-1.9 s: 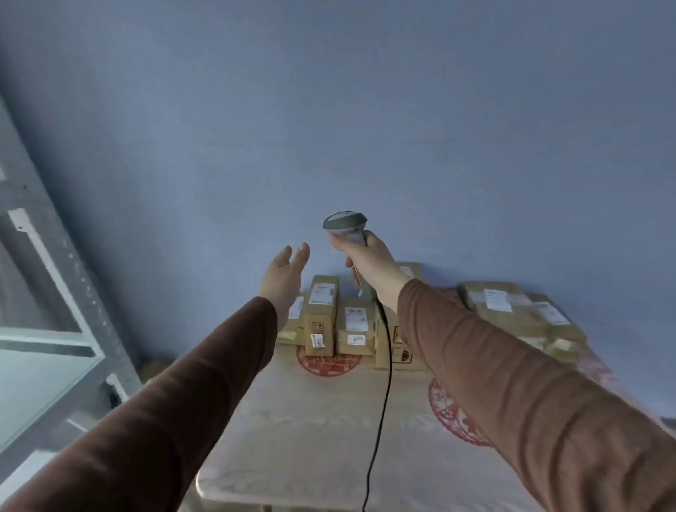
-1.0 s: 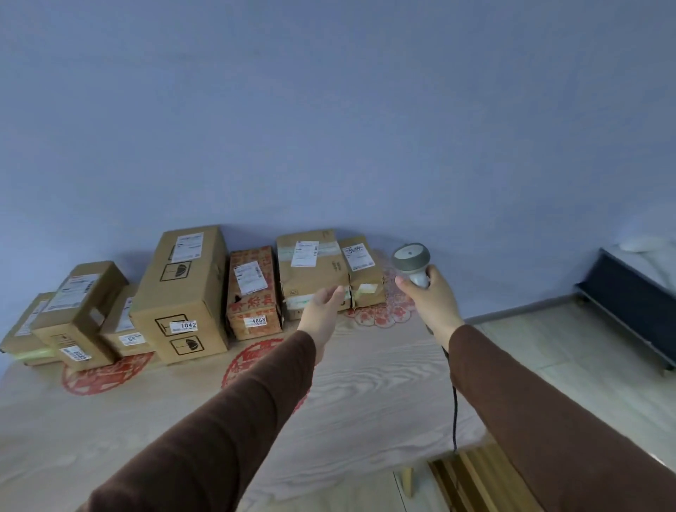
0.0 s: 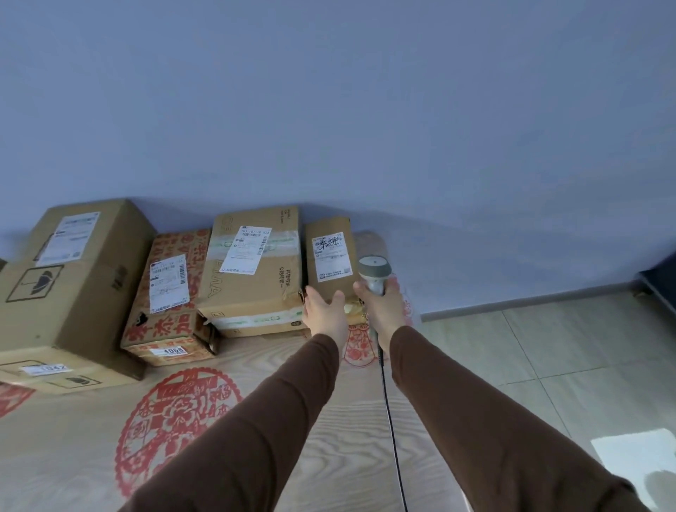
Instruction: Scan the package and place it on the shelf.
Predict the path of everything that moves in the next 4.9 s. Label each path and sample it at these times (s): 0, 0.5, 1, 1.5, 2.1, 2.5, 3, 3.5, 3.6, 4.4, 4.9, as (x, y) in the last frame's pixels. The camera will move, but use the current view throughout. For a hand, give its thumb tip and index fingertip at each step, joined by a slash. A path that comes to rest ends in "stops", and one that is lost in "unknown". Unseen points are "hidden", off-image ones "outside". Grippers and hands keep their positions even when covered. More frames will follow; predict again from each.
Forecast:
grey corded barcode scanner: (375, 280) (392, 290) (407, 333) outside hidden hidden hidden hidden hidden hidden hidden
narrow cardboard box with scribbled label: (333, 264) (346, 282) (331, 275) (90, 467) outside outside outside hidden hidden hidden hidden
left hand: (335, 291)/(305, 285) (339, 305)/(329, 303) (306, 333)/(299, 316) outside unknown
right hand: (355, 285)/(364, 280) (371, 299)/(378, 290) (368, 339)/(382, 321) outside unknown

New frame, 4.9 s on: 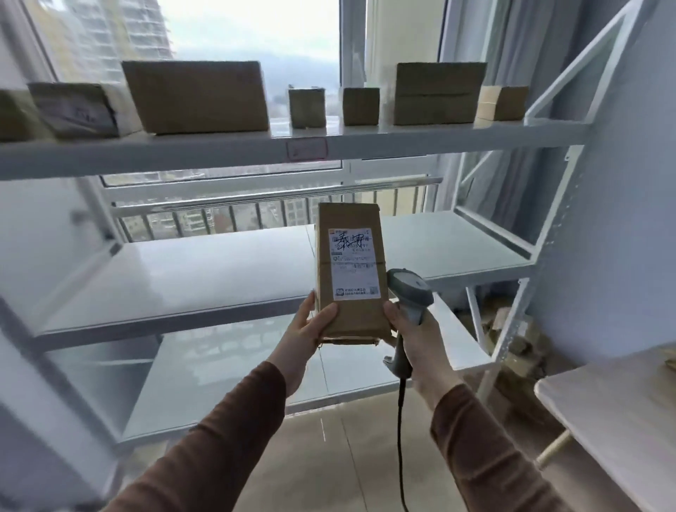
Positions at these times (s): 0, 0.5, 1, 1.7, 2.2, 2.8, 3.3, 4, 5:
grey corded barcode scanner: (411, 303) (202, 297) (143, 265) (114, 256) (120, 253) (232, 291) (487, 492) outside hidden
narrow cardboard box with scribbled label: (352, 271) (148, 288) (99, 262) (83, 257) (66, 255) (65, 271) hidden hidden hidden
left hand: (340, 306)/(329, 287) (138, 318)/(147, 308) (84, 277)/(93, 276) (69, 263)/(83, 264) (57, 246)/(45, 243) (207, 281)/(217, 271) (408, 407)/(423, 394) outside outside
right hand: (384, 304)/(389, 309) (178, 301)/(186, 303) (123, 269)/(128, 271) (99, 262)/(100, 264) (105, 257)/(111, 260) (221, 288)/(226, 289) (455, 459)/(463, 468) outside unknown

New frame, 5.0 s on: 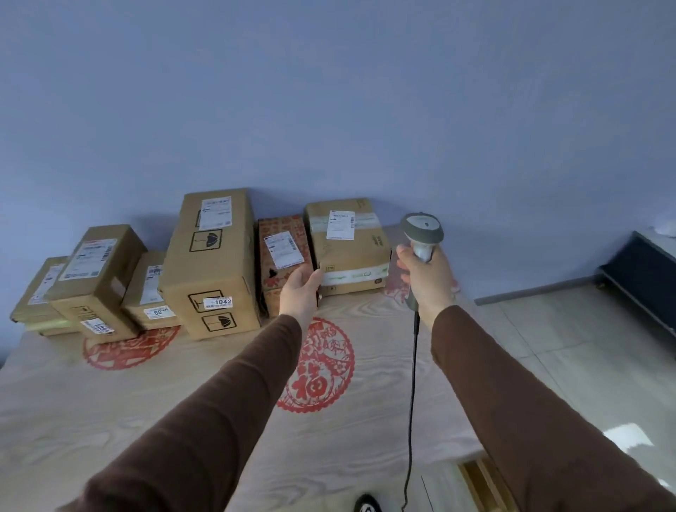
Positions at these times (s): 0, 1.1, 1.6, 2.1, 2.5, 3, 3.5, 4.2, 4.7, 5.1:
grey corded barcode scanner: (423, 243) (407, 234) (465, 250) (515, 304) (600, 298) hidden hidden hidden outside (226, 322)
wide cardboard box with white-green tape: (348, 244) (352, 229) (366, 216) (342, 234) (359, 201) (330, 134) (351, 131) (328, 143) (163, 165) hidden
left hand: (318, 270)/(307, 264) (332, 253)/(321, 247) (312, 266)/(325, 259) (240, 349)/(289, 320) (302, 405)/(288, 286) (327, 365)/(260, 229) (329, 414)/(227, 223) (300, 448)/(190, 236) outside/(108, 296) unknown
right hand: (401, 247)/(406, 249) (390, 240)/(393, 237) (436, 260)/(437, 251) (464, 320)/(461, 295) (537, 306)/(535, 283) unknown

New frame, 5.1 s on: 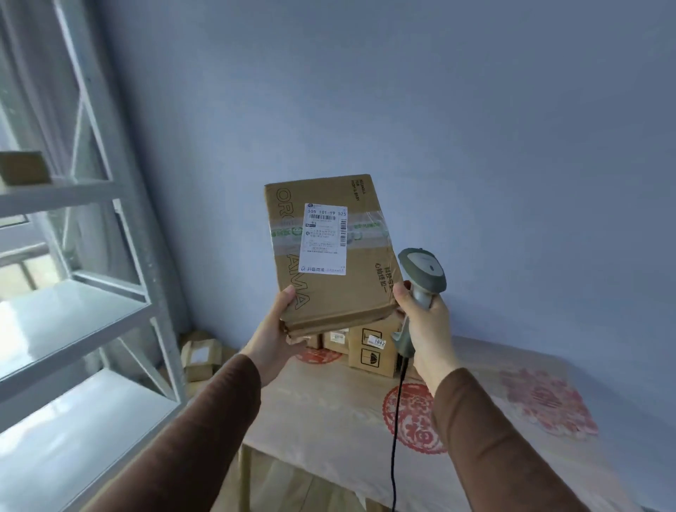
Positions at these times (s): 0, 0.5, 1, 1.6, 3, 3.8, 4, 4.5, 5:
grey corded barcode scanner: (421, 284) (198, 326) outside outside outside outside outside (148, 484) (365, 414)
wide cardboard box with white-green tape: (331, 252) (48, 342) outside hidden hidden hidden hidden hidden hidden
left hand: (297, 291)/(314, 291) outside outside unknown
right hand: (394, 283)/(402, 280) (161, 334)/(175, 335) outside outside outside outside outside (117, 479)/(136, 480) (339, 408)/(350, 406)

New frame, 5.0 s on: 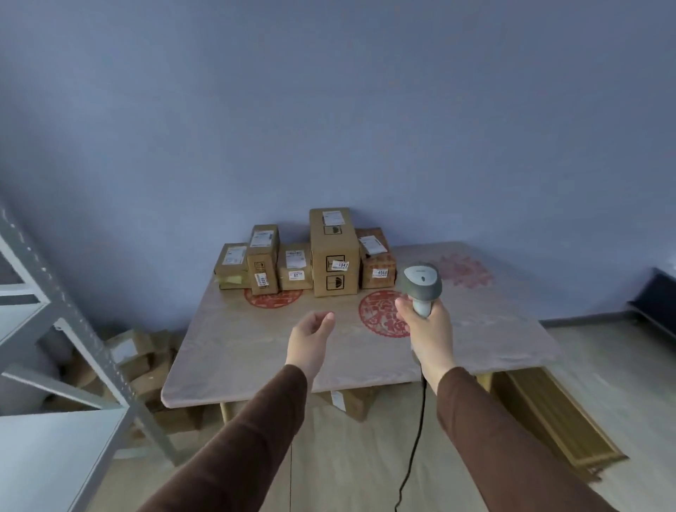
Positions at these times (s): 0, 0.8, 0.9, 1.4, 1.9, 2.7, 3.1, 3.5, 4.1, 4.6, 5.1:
grey corded barcode scanner: (421, 293) (424, 230) (420, 230) (406, 244) (407, 253) (449, 204) (461, 166) (461, 127) (452, 125) (451, 128) (456, 136)
cardboard box with red printed characters: (375, 258) (375, 258) (375, 258) (373, 254) (375, 257) (393, 182) (391, 145) (394, 129) (396, 130) (397, 129) (371, 133)
left hand: (331, 314)/(334, 318) (377, 246)/(377, 249) (379, 245)/(375, 246) (372, 252)/(357, 253) (373, 253)/(365, 258) (404, 196)/(390, 205) (401, 171)/(375, 168) (410, 158)/(378, 151) (409, 160)/(378, 150) (410, 159)/(378, 150) (393, 160)/(358, 155)
right hand: (398, 298)/(403, 294) (410, 233)/(412, 234) (407, 232)/(409, 233) (396, 246)/(398, 247) (396, 255)/(398, 256) (432, 209)/(435, 206) (444, 169)/(446, 164) (448, 129)/(451, 127) (439, 127)/(441, 125) (440, 128)/(441, 130) (441, 137)/(437, 145)

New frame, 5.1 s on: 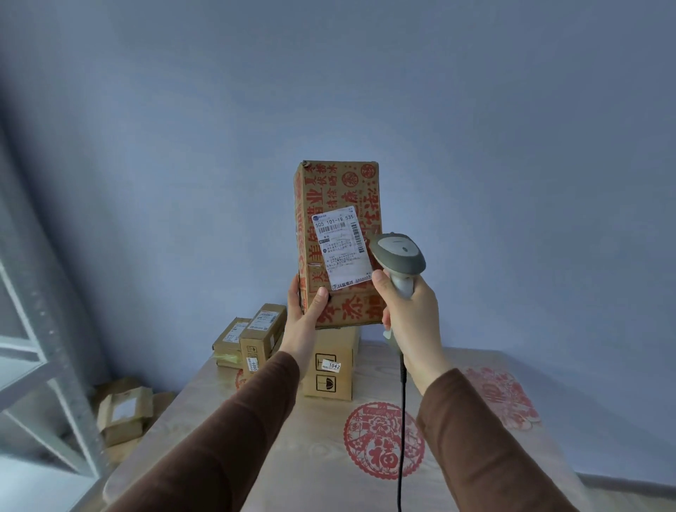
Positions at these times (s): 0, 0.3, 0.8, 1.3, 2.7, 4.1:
grey corded barcode scanner: (399, 269) (341, 295) (74, 390) outside hidden outside
cardboard box with red printed characters: (339, 244) (258, 263) outside hidden hidden hidden
left hand: (328, 287)/(306, 272) (248, 308)/(226, 297) outside unknown
right hand: (377, 270)/(380, 276) (314, 298)/(323, 296) (16, 412)/(38, 404) outside unknown

